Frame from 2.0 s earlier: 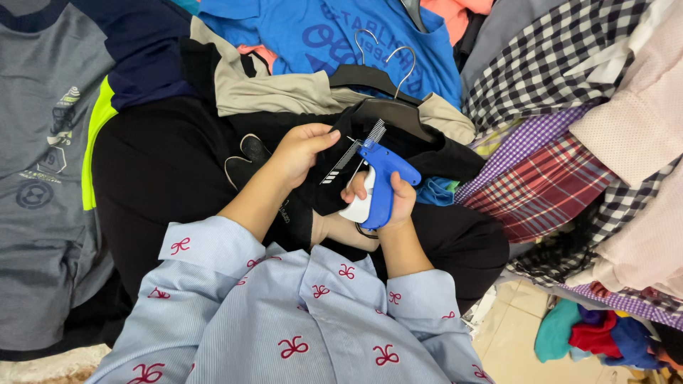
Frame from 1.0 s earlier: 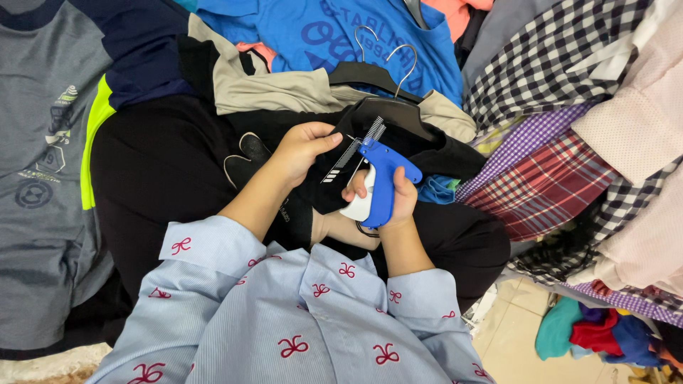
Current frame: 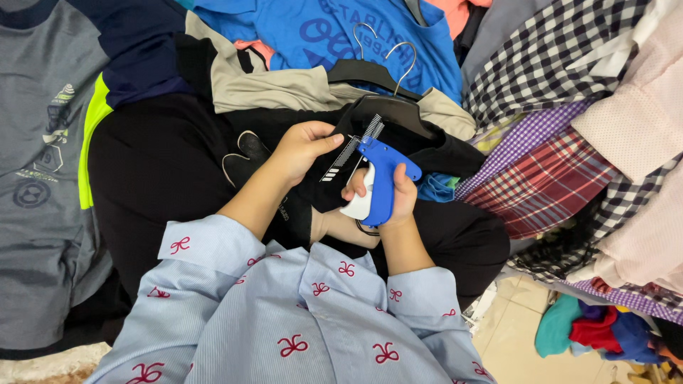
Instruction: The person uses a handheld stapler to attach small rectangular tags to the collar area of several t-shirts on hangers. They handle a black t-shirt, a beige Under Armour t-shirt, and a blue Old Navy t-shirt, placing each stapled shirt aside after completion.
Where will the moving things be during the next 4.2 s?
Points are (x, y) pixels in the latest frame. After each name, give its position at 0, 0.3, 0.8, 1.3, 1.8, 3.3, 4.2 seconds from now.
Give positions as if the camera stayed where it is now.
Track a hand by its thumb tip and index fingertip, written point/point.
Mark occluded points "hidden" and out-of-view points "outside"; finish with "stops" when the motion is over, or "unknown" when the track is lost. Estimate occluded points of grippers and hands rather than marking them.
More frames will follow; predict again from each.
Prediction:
blue and white tagging gun: (382, 174) (381, 176) (376, 179) (376, 182) (377, 183) (371, 180) (357, 205)
black t-shirt on hanger: (357, 147) (358, 147) (357, 149) (356, 149) (357, 151) (357, 150) (343, 154)
striped rectangular tag: (341, 160) (339, 163) (337, 165) (338, 168) (345, 174) (341, 170) (333, 162)
left hand: (345, 144)/(347, 141) (343, 143)/(345, 141) (340, 145)/(345, 143) (342, 148)/(344, 148) (348, 155)/(344, 157) (349, 151)/(345, 152) (343, 158)/(340, 149)
right hand: (404, 172)/(358, 158) (404, 174)/(359, 163) (409, 172)/(361, 198) (408, 173)/(361, 200) (401, 173)/(360, 197) (388, 173)/(365, 203) (380, 171)/(341, 189)

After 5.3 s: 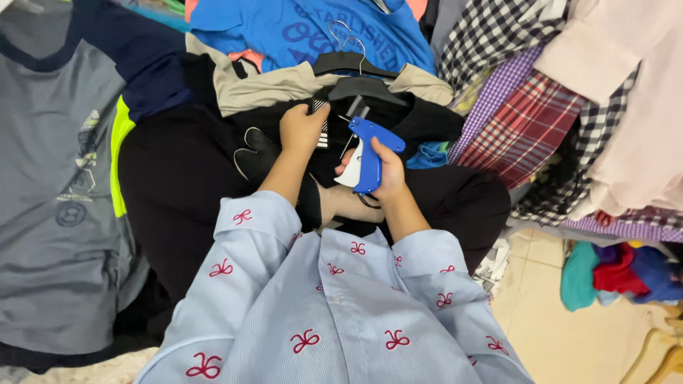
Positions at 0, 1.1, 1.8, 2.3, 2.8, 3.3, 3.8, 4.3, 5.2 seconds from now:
blue and white tagging gun: (369, 149) (506, 212) (524, 193) stops
black t-shirt on hanger: (339, 137) (373, 135) (351, 131) (339, 73) (339, 58) (347, 75) (347, 70) (343, 74) (348, 79)
striped rectangular tag: (321, 123) hidden (357, 107) outside outside outside outside stops
left hand: (328, 112)/(320, 125) (312, 101)/(313, 95) (282, 105)/(282, 92) (241, 60)/(214, 13) (286, 82)/(288, 53) (257, 104)/(239, 84) (256, 115)/(247, 78) (263, 106)/(241, 123) (279, 132)/(262, 138)
right hand: (374, 141)/(349, 155) (486, 217)/(525, 218) (412, 134)/(446, 92) (445, 43)/(470, 47) (430, 29)/(472, 32) (432, 48)/(453, 46) (302, 134)/(313, 126) (357, 164)/(382, 168) (350, 188)/(368, 191)

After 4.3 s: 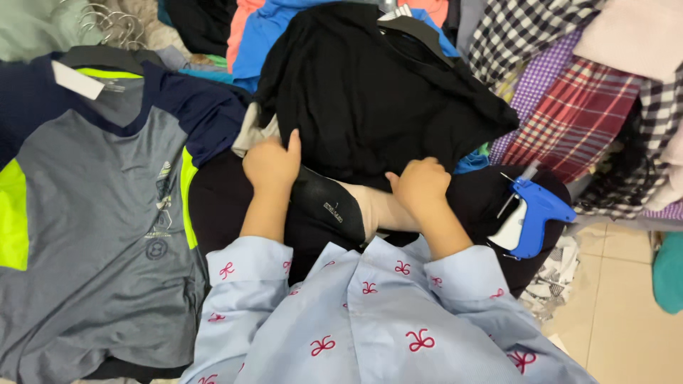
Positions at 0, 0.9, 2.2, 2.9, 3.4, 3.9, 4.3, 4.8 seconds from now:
black t-shirt on hanger: (368, 96) (365, 99) (373, 125) (371, 123) (367, 138) (369, 137) (367, 124) (363, 126)
striped rectangular tag: (395, 14) (395, 14) (395, 14) (395, 14) (395, 14) (395, 14) (395, 14) (251, 20)
left hand: (299, 139)/(282, 156) (315, 160)/(301, 166) (318, 158)/(326, 143) (329, 194)/(351, 184) (231, 192)/(277, 144) (345, 207)/(354, 218) (373, 231)/(368, 212) (327, 197)/(359, 196)
right hand: (392, 179)/(418, 180) (389, 202)/(408, 203) (468, 172)/(453, 163) (387, 235)/(398, 193) (461, 204)/(460, 187) (409, 232)/(402, 230) (427, 140)/(433, 143) (475, 97)/(489, 87)

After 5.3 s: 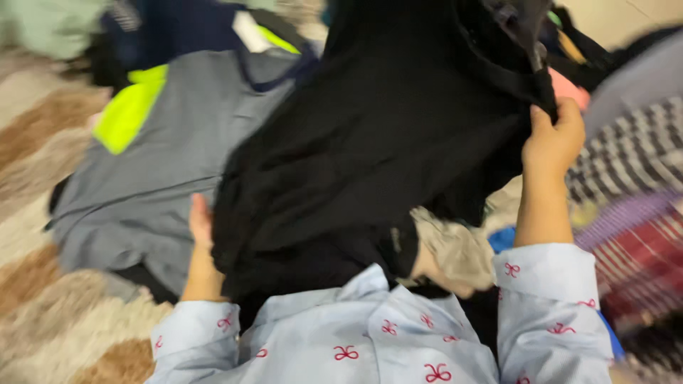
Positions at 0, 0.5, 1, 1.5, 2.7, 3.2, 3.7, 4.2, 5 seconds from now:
blue and white tagging gun: (608, 336) (608, 336) (608, 336) (608, 336) (505, 232) (546, 258) (573, 349) (548, 351) (548, 351)
black t-shirt on hanger: (379, 133) (231, 129) (222, 140) (218, 136) stops
beige t-shirt on hanger: (459, 240) (459, 240) (459, 240) (459, 240) (452, 188) (459, 195) (468, 199) (477, 207) (475, 205)
striped rectangular tag: (324, 19) outside (254, 28) (254, 28) (254, 28) hidden hidden hidden hidden
left hand: (199, 202)/(252, 194) (114, 237)/(110, 232) (245, 199)/(239, 175) (303, 189)/(300, 181) (430, 159)/(435, 137) (433, 186)/(463, 167) (443, 184)/(457, 170) (450, 191)/(455, 183) (438, 196)/(443, 186)
right hand: (537, 115)/(545, 116) (332, 71)/(341, 62) (346, 103)/(356, 88) (391, 200)/(393, 188) (504, 238)/(512, 243) (532, 281)/(562, 280) (556, 350)/(582, 371) outside outside

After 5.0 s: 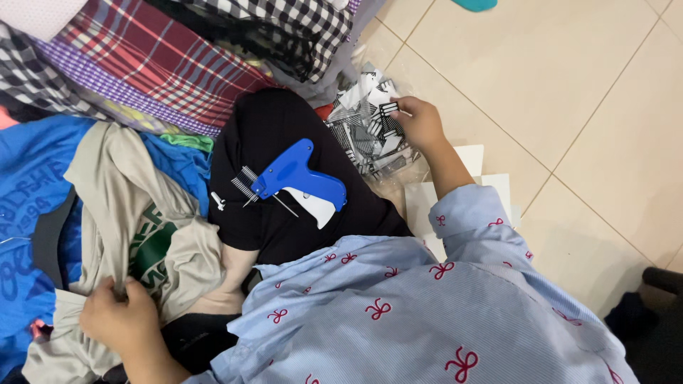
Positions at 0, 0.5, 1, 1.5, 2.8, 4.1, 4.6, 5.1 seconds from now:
blue and white tagging gun: (300, 180) (300, 180) (300, 180) (300, 180) (244, 195) (131, 280) (141, 263) (123, 280)
beige t-shirt on hanger: (139, 235) (125, 257) (121, 265) (103, 301) (83, 321) (83, 321) (116, 289) (101, 296)
striped rectangular tag: (388, 117) (394, 106) (395, 102) (215, 203) (131, 286) (116, 298) (122, 284) (118, 303)
left hand: (127, 288)/(111, 284) (152, 291)/(124, 278) (152, 294)/(123, 282) (161, 292)/(150, 287) (135, 293)/(130, 286) (105, 308)/(103, 295) (90, 309)/(92, 313) (66, 329)/(69, 324)
right hand: (394, 119)/(398, 121) (404, 105)/(398, 104) (408, 111)/(425, 110) (245, 211)/(240, 190) (247, 226)/(257, 200) (119, 288)/(130, 296) (131, 269)/(132, 275) (112, 290)/(111, 294)

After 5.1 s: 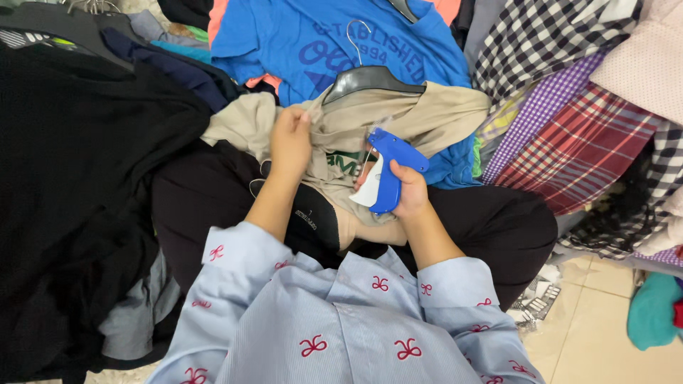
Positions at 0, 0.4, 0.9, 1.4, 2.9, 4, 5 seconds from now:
blue and white tagging gun: (390, 165) (378, 173) (377, 174) (378, 174) (354, 150) stops
striped rectangular tag: (364, 165) (350, 169) (347, 171) (347, 169) (330, 155) stops
left hand: (306, 120)/(307, 120) (319, 142)/(318, 119) (325, 126)/(321, 119) (320, 120)/(322, 137) (318, 121)/(319, 112) stops
right hand: (388, 164)/(367, 156) (374, 176)/(357, 166) (378, 177)/(352, 167) (380, 178)/(350, 168) (360, 150)/(331, 143) stops

